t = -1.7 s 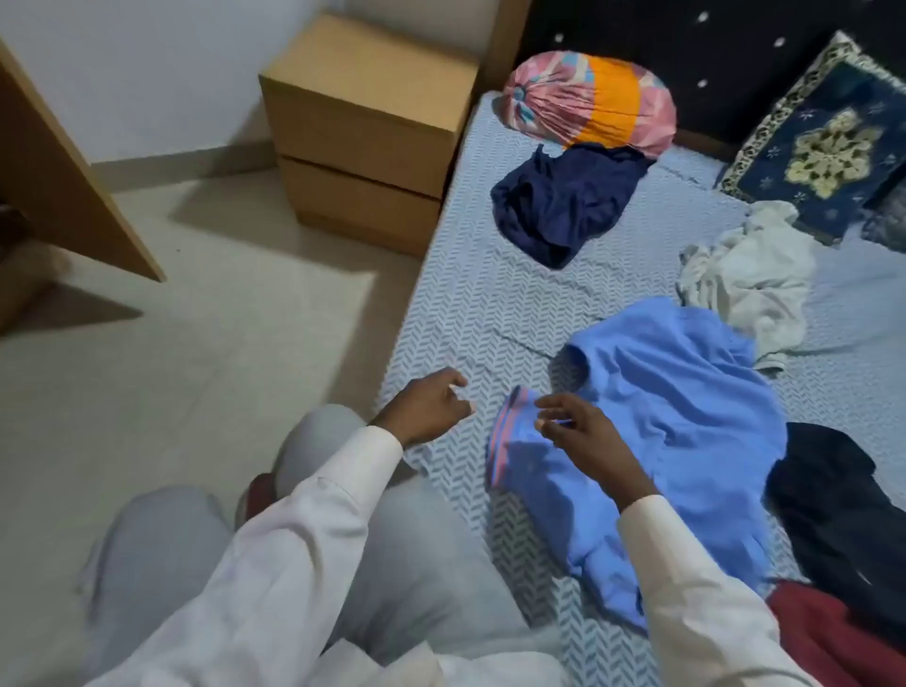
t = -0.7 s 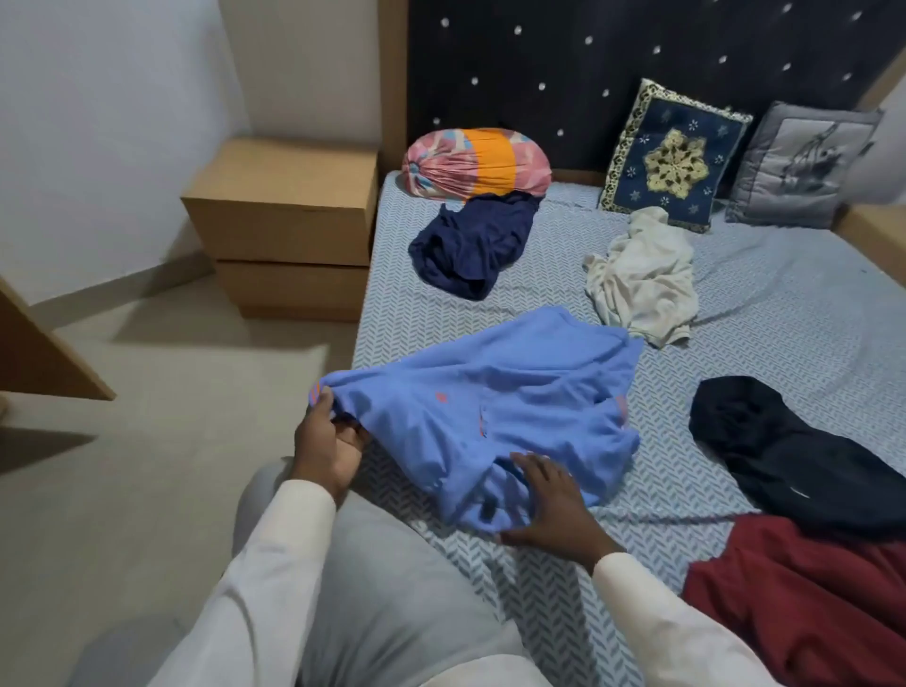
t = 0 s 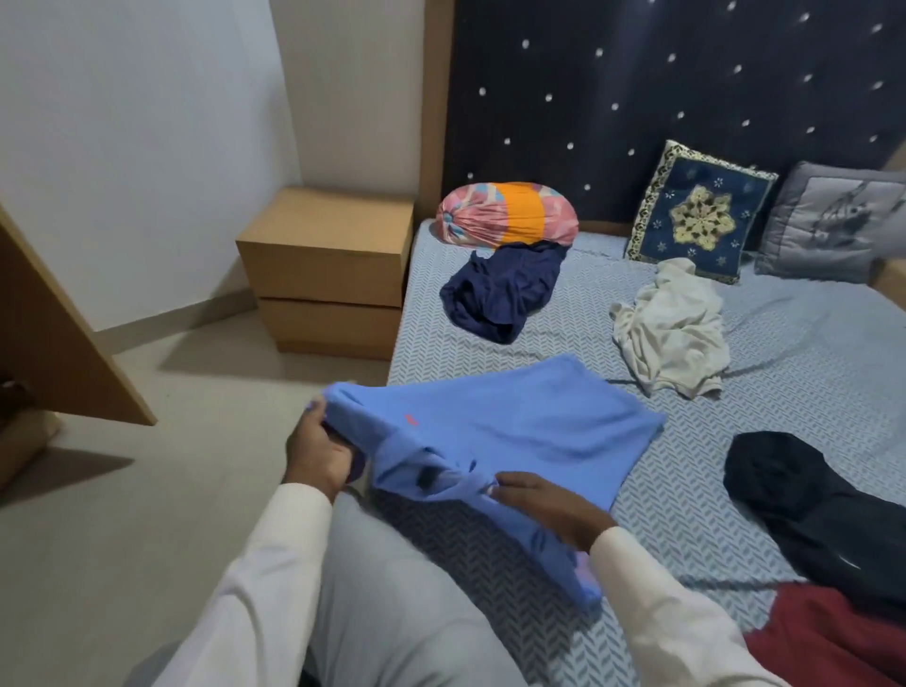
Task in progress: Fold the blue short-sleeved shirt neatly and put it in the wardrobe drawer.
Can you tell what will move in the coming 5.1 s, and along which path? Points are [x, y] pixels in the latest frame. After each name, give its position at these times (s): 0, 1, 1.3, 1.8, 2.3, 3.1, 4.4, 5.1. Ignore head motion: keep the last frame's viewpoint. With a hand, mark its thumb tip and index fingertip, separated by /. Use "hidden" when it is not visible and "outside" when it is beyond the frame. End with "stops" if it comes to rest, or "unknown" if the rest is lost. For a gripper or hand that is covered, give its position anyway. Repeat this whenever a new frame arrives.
blue short-sleeved polo shirt: [510, 436] [564, 399] [585, 404] [593, 424] [590, 422] [562, 419] [554, 446] [557, 208]
left hand: [331, 397]/[356, 390] [504, 517]/[484, 481] [446, 416]/[451, 410] [475, 505]/[474, 478] [482, 470]/[481, 450] [379, 361]/[379, 371] [402, 489]/[396, 469] [449, 126]/[444, 91]
right hand: [490, 490]/[487, 498] [595, 455]/[591, 453] [730, 470]/[717, 457] [529, 522]/[524, 488] [483, 465]/[478, 461] [642, 468]/[624, 463] [627, 520]/[628, 526] [700, 214]/[733, 159]

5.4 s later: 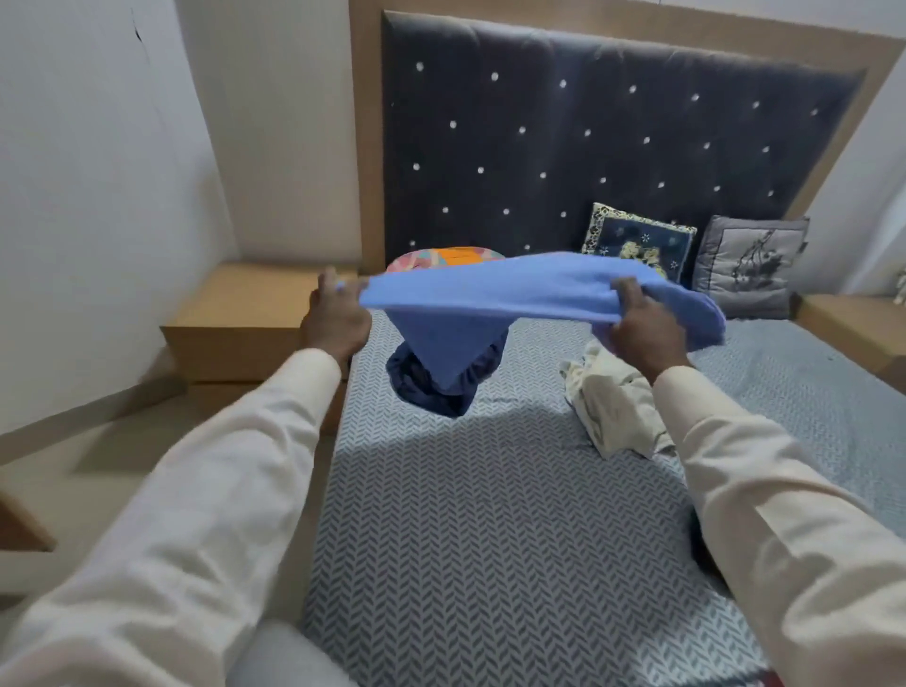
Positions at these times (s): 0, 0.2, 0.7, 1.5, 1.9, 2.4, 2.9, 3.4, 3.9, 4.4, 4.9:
blue short-sleeved polo shirt: [503, 295] [507, 383] [514, 553] [517, 233] [494, 396] [502, 483] [494, 549] [494, 551] [492, 549] [498, 552] [503, 543]
left hand: [352, 311]/[362, 283] [358, 402]/[372, 386] [333, 618]/[317, 642] [341, 200]/[347, 183] [363, 439]/[370, 434] [355, 578]/[363, 567] outside/[340, 627] [430, 627]/[432, 599] [447, 655]/[448, 583] [447, 660]/[437, 580] [451, 650]/[429, 578]
right hand: [609, 323]/[616, 289] [607, 421]/[605, 411] [635, 653]/[649, 646] [634, 245]/[602, 231] [599, 418]/[586, 414] [607, 567]/[604, 557] [624, 647]/[613, 633] [664, 660]/[666, 650] [605, 637]/[620, 638] [727, 679]/[741, 685] [669, 635]/[663, 615]

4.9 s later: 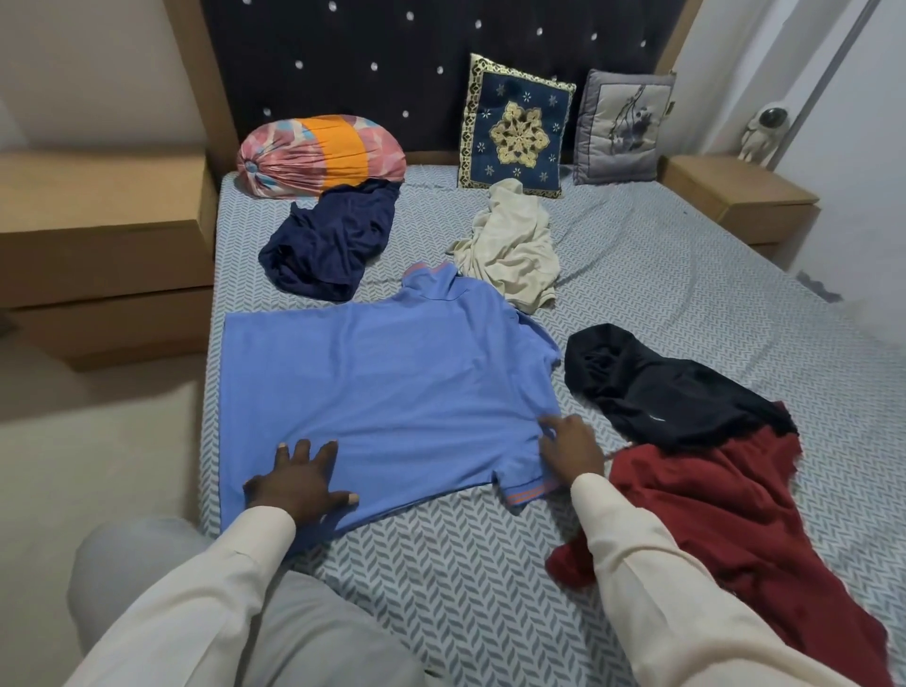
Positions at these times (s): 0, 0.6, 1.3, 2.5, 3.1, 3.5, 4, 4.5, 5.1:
blue short-sleeved polo shirt: [394, 397] [408, 387] [412, 390] stops
left hand: [355, 493]/[329, 443] [408, 436]/[395, 376] [409, 437]/[395, 368] [407, 440]/[399, 359] stops
right hand: [543, 442]/[539, 429] [535, 401]/[537, 411] [579, 415]/[578, 422] [557, 343]/[563, 341] [551, 354]/[547, 350] [525, 346]/[518, 343] [560, 336]/[565, 344] [561, 381]/[561, 372] [564, 355]/[566, 346]

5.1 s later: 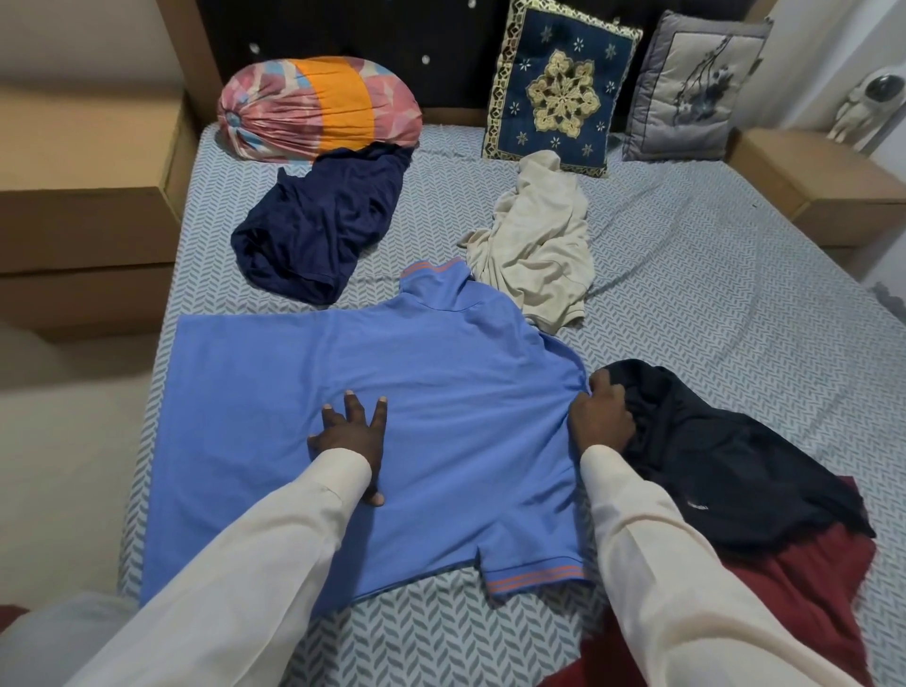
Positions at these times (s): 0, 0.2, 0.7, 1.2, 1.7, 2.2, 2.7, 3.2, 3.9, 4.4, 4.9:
blue short-sleeved polo shirt: [398, 435] [397, 433] [393, 448] [372, 431] [380, 438] [380, 438] [389, 439] [397, 434] [386, 396] [388, 396] [376, 397]
left hand: [379, 503]/[379, 395] [376, 502]/[378, 394] [347, 427]/[328, 371] [264, 355]/[231, 317] [248, 449]/[228, 424] [293, 603]/[276, 552] [202, 649]/[217, 601] [148, 670]/[169, 647] [156, 487]/[149, 489] [328, 509]/[326, 468] [379, 534]/[368, 494]
right hand: [587, 402]/[591, 389] [553, 400]/[564, 383] [518, 374]/[521, 362] [469, 342]/[478, 304] [494, 390]/[493, 359] [546, 520]/[576, 520] [505, 546]/[518, 515] [486, 568]/[486, 562] [449, 427]/[448, 428] [475, 517]/[482, 486] [540, 338]/[553, 321]

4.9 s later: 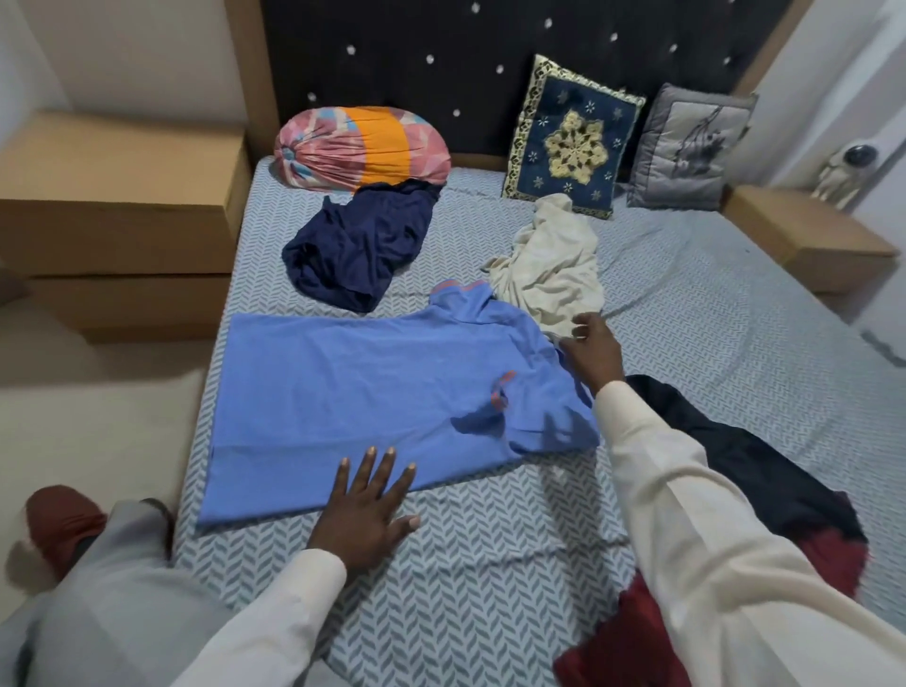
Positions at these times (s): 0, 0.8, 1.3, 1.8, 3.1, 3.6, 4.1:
blue short-sleeved polo shirt: [403, 399] [408, 403] [405, 399] [404, 397] [418, 423] [417, 425] [414, 433]
left hand: [412, 514]/[400, 481] [397, 503]/[383, 476] [357, 475]/[332, 440] [300, 465]/[266, 431] [232, 375]/[245, 368] [203, 434]/[224, 420] [328, 411]/[314, 382]
right hand: [562, 344]/[573, 330] [478, 427]/[493, 417] [473, 449]/[465, 432] [505, 441]/[520, 416] [466, 358]/[462, 348] [461, 401]/[462, 396] [446, 392]/[463, 376]

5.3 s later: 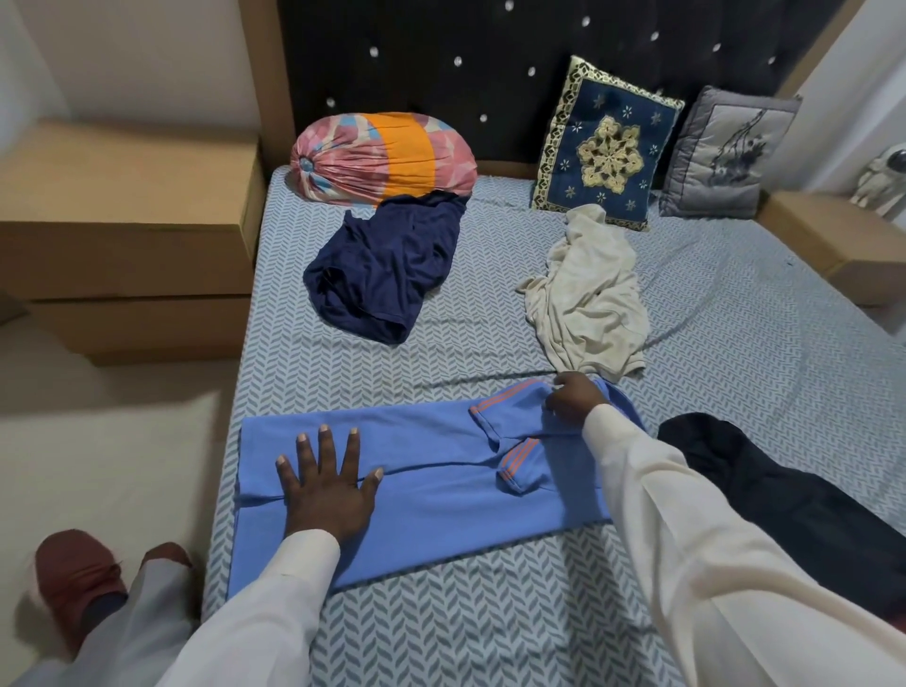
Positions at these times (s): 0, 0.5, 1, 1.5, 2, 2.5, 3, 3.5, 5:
blue short-sleeved polo shirt: [439, 482] [446, 479] [454, 477] [448, 479] [451, 474] [451, 474] [447, 479] [447, 482] [459, 476]
left hand: [377, 466]/[349, 427] [369, 461]/[351, 426] [332, 451]/[308, 426] [324, 441]/[301, 418] [341, 466]/[320, 434] [338, 453]/[315, 415] [316, 429]/[294, 398] [304, 432]/[307, 431] [304, 526]/[261, 488]
right hand: [549, 409]/[552, 398] [641, 447]/[633, 443] [603, 379]/[598, 374] [591, 386]/[605, 385] [527, 452]/[531, 459] [519, 443]/[523, 436] [526, 419]/[537, 390] [526, 414]/[520, 406] [544, 444]/[545, 420]

